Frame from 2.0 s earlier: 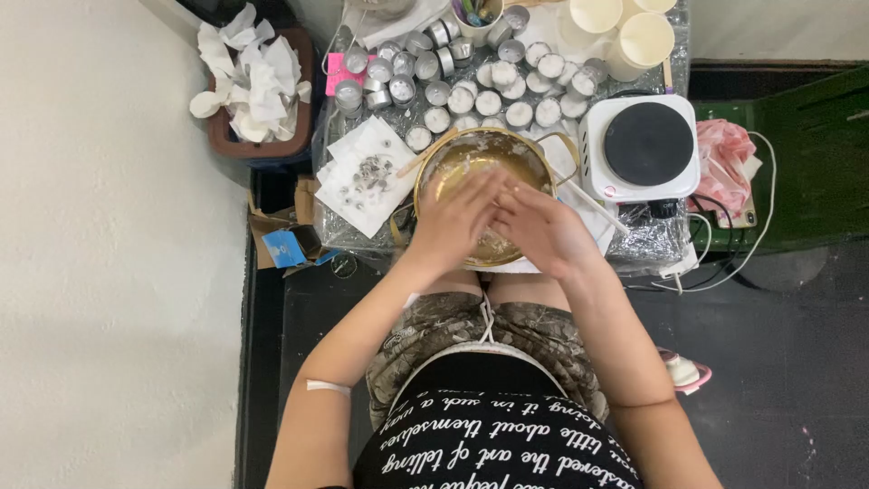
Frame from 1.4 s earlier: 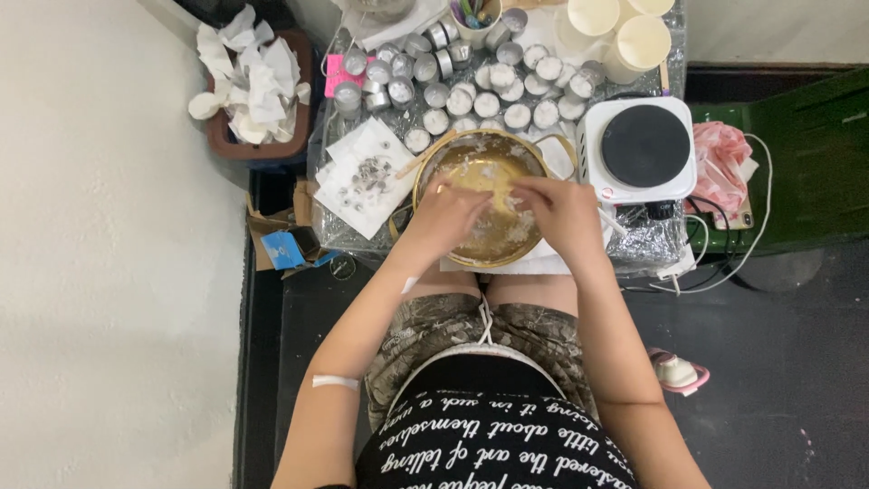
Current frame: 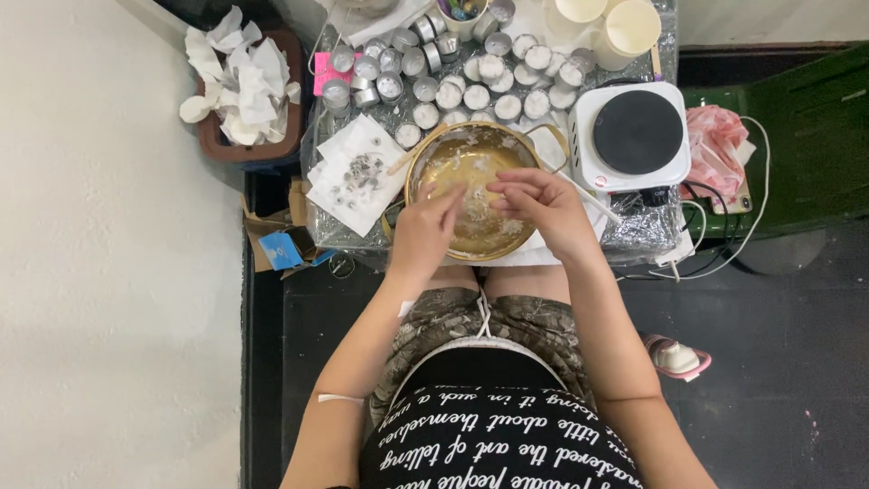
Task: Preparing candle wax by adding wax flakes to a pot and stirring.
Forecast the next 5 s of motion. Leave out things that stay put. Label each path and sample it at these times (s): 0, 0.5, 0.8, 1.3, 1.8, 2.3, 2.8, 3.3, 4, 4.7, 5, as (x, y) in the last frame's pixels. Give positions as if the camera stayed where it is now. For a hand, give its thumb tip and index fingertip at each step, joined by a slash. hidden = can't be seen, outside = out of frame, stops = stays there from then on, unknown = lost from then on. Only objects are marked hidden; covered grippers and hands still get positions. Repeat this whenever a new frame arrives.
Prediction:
gold two-handled pot: (474, 190) (474, 190) (474, 190) (474, 190) (474, 190) (478, 194) (484, 197) (484, 197) (487, 197) (579, 152) (650, 115)
left hand: (456, 203)/(468, 184) (519, 239)/(515, 179) (492, 236)/(483, 181) (470, 187)/(459, 152) (505, 201)/(505, 154) (384, 224)/(402, 177) (528, 266)/(513, 198) (495, 236)/(487, 167) (414, 231)/(390, 202) (462, 153)/(451, 110) (535, 88)/(538, 64)
right hand: (513, 191)/(501, 174) (559, 151)/(491, 156) (595, 147)/(505, 156) (530, 187)/(515, 153) (512, 210)/(502, 177) (584, 222)/(596, 145) (656, 189)/(587, 142) (552, 201)/(530, 151) (574, 173)/(570, 146) (727, 151)/(719, 132) (804, 124)/(796, 105)

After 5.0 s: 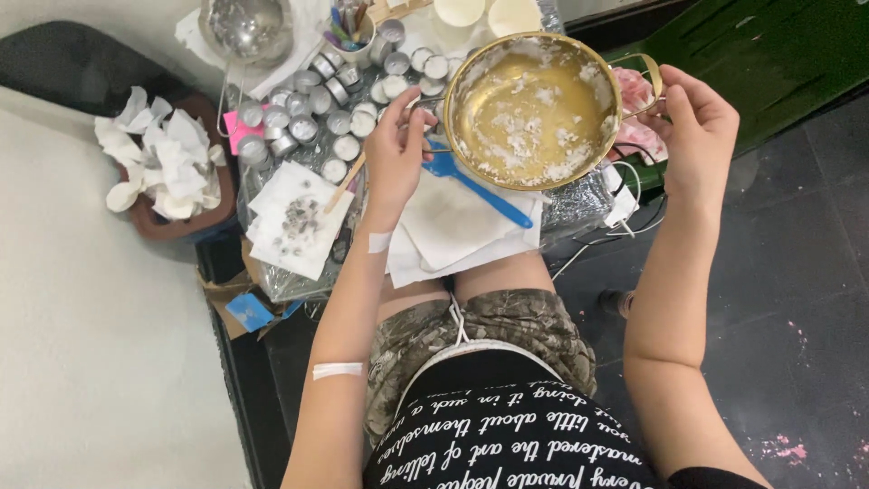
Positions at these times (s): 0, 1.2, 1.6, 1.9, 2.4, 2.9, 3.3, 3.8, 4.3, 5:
gold two-handled pot: (532, 111) (543, 98) (548, 93) stops
left hand: (422, 112)/(420, 87) (435, 124)/(420, 82) (451, 213)/(443, 178) (457, 222)/(460, 200) (467, 276)/(470, 258) (493, 258)/(495, 252) (506, 180)/(498, 183) (504, 172)/(498, 175) (499, 177)/(485, 179) (634, 119)/(621, 47)
right hand: (675, 84)/(664, 67) (674, 74)/(667, 54) (532, 212)/(537, 197) (471, 250)/(480, 241) (477, 247)/(477, 241) (520, 206)/(525, 199) (572, 127)/(562, 116) (570, 134)/(565, 120) (585, 133)/(587, 116) (690, 95)/(637, 47)

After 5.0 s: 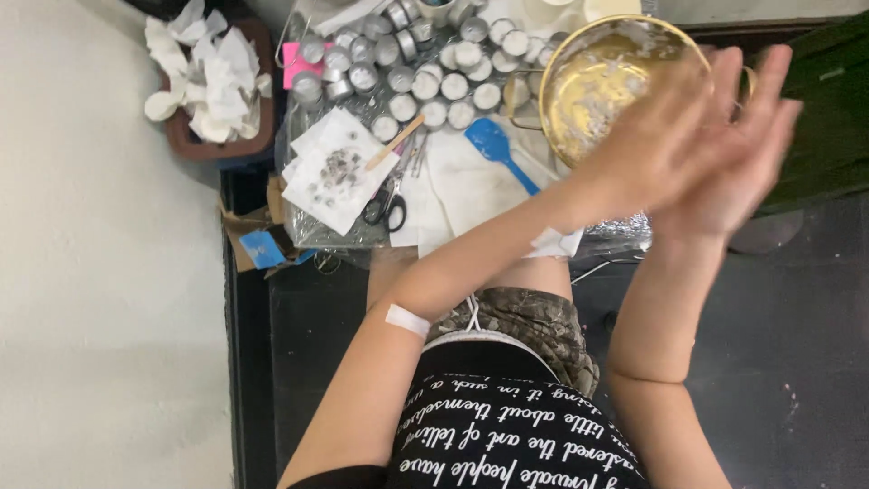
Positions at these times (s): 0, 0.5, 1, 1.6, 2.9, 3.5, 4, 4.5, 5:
gold two-handled pot: (626, 98) (626, 98) (626, 98) (626, 98) (632, 109) (632, 104) (637, 117) stops
thin metal scraping tool: hidden hidden hidden hidden (698, 45) (693, 44) (656, 53) (615, 64) (641, 106)
left hand: (727, 139)/(734, 60) (405, 176)/(401, 155) (351, 189)/(345, 176) (347, 182)/(337, 184) (558, 116)/(547, 77) (561, 117)/(551, 80) (559, 126)/(553, 91) (557, 115)/(558, 86) (559, 116)/(559, 83)
right hand: (802, 125)/(755, 63) (473, 187)/(470, 165) (402, 169)/(403, 149) (365, 199)/(356, 185) (698, 76)/(710, 56) (694, 66)/(704, 63) (666, 67)/(667, 59) (629, 70)/(616, 58) (663, 117)/(658, 102)

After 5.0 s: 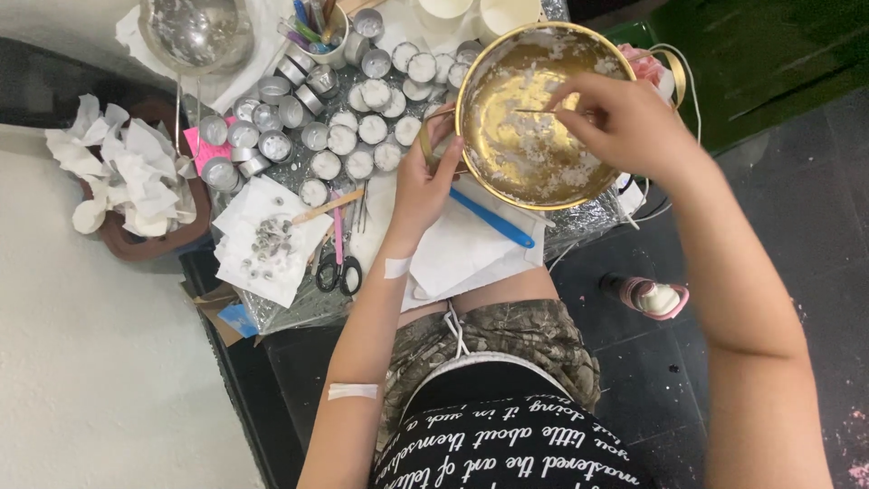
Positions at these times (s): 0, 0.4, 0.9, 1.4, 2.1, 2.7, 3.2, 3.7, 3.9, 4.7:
gold two-handled pot: (546, 115) (552, 114) (545, 117) (555, 117) (546, 123) (535, 118) (533, 117) (532, 122) (528, 121) (510, 110)
thin metal scraping tool: (539, 111) (558, 159) (611, 200) (600, 193) (585, 184) (638, 76) (630, 94) (633, 118) (626, 129) (609, 126)
left hand: (460, 140)/(452, 105) (460, 149)/(450, 109) (489, 192)/(473, 160) (500, 199)/(503, 168) (471, 192)/(468, 161) (419, 126)/(436, 106) (418, 122)/(439, 107) (415, 125)/(438, 108) (413, 128)/(435, 109) (389, 117)/(419, 90)
right hand: (563, 118)/(555, 103) (582, 179)/(577, 162) (612, 207)/(610, 193) (570, 220)/(569, 210) (566, 174)/(593, 187) (667, 87)/(668, 79) (645, 109)/(646, 107) (646, 134)/(641, 114) (644, 141)/(635, 125) (634, 134)/(630, 127)

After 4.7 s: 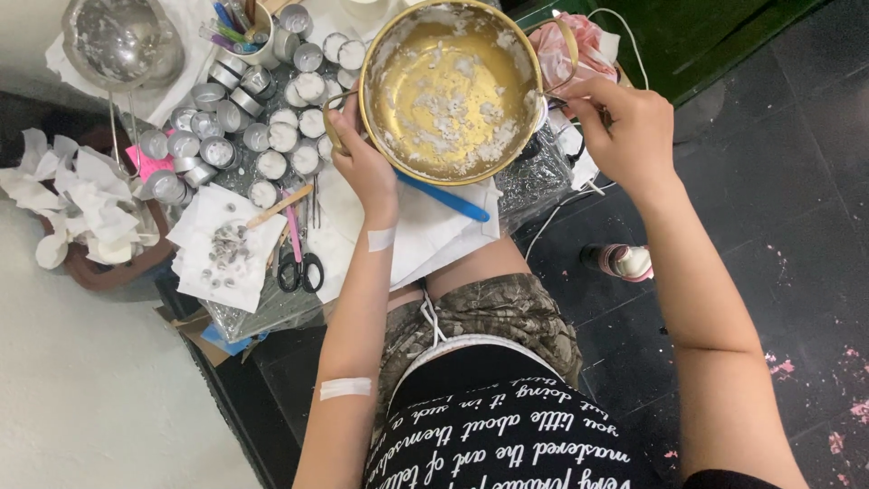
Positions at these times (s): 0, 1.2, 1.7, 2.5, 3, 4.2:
thin metal scraping tool: (551, 95) (516, 146) (509, 167) (485, 126) (481, 99) (532, 96)
left hand: (331, 114)/(360, 84) (329, 117)/(353, 87) (332, 127)/(353, 94) (349, 160)/(358, 125) (370, 142)/(375, 115) (448, 131)/(442, 124)
right hand: (577, 99)/(571, 93) (531, 156)/(523, 152) (514, 169)/(504, 170) (457, 125)/(497, 135) (480, 114)/(497, 98) (548, 99)/(542, 95)

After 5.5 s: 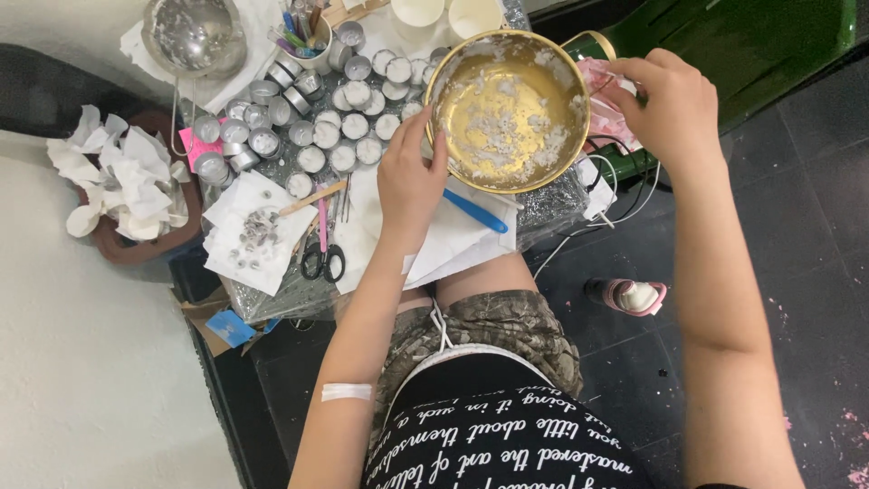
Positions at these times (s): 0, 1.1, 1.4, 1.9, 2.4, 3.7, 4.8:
gold two-handled pot: (506, 111) (509, 119) (508, 116) (512, 110) (515, 109) (527, 116) (509, 102)
thin metal scraping tool: (604, 73) (555, 109) (567, 85) (547, 103) (550, 124) (599, 180) (583, 146)
left hand: (441, 135)/(429, 107) (441, 143)/(430, 111) (454, 159)/(451, 133) (460, 166)/(447, 150) (441, 161)/(454, 151) (551, 193)/(589, 204) (443, 168)/(474, 188)
right hand: (612, 92)/(613, 74) (541, 129)/(566, 110) (574, 92)/(577, 87) (564, 124)/(561, 118) (559, 142)/(557, 126) (617, 180)/(611, 176) (589, 146)/(585, 139)

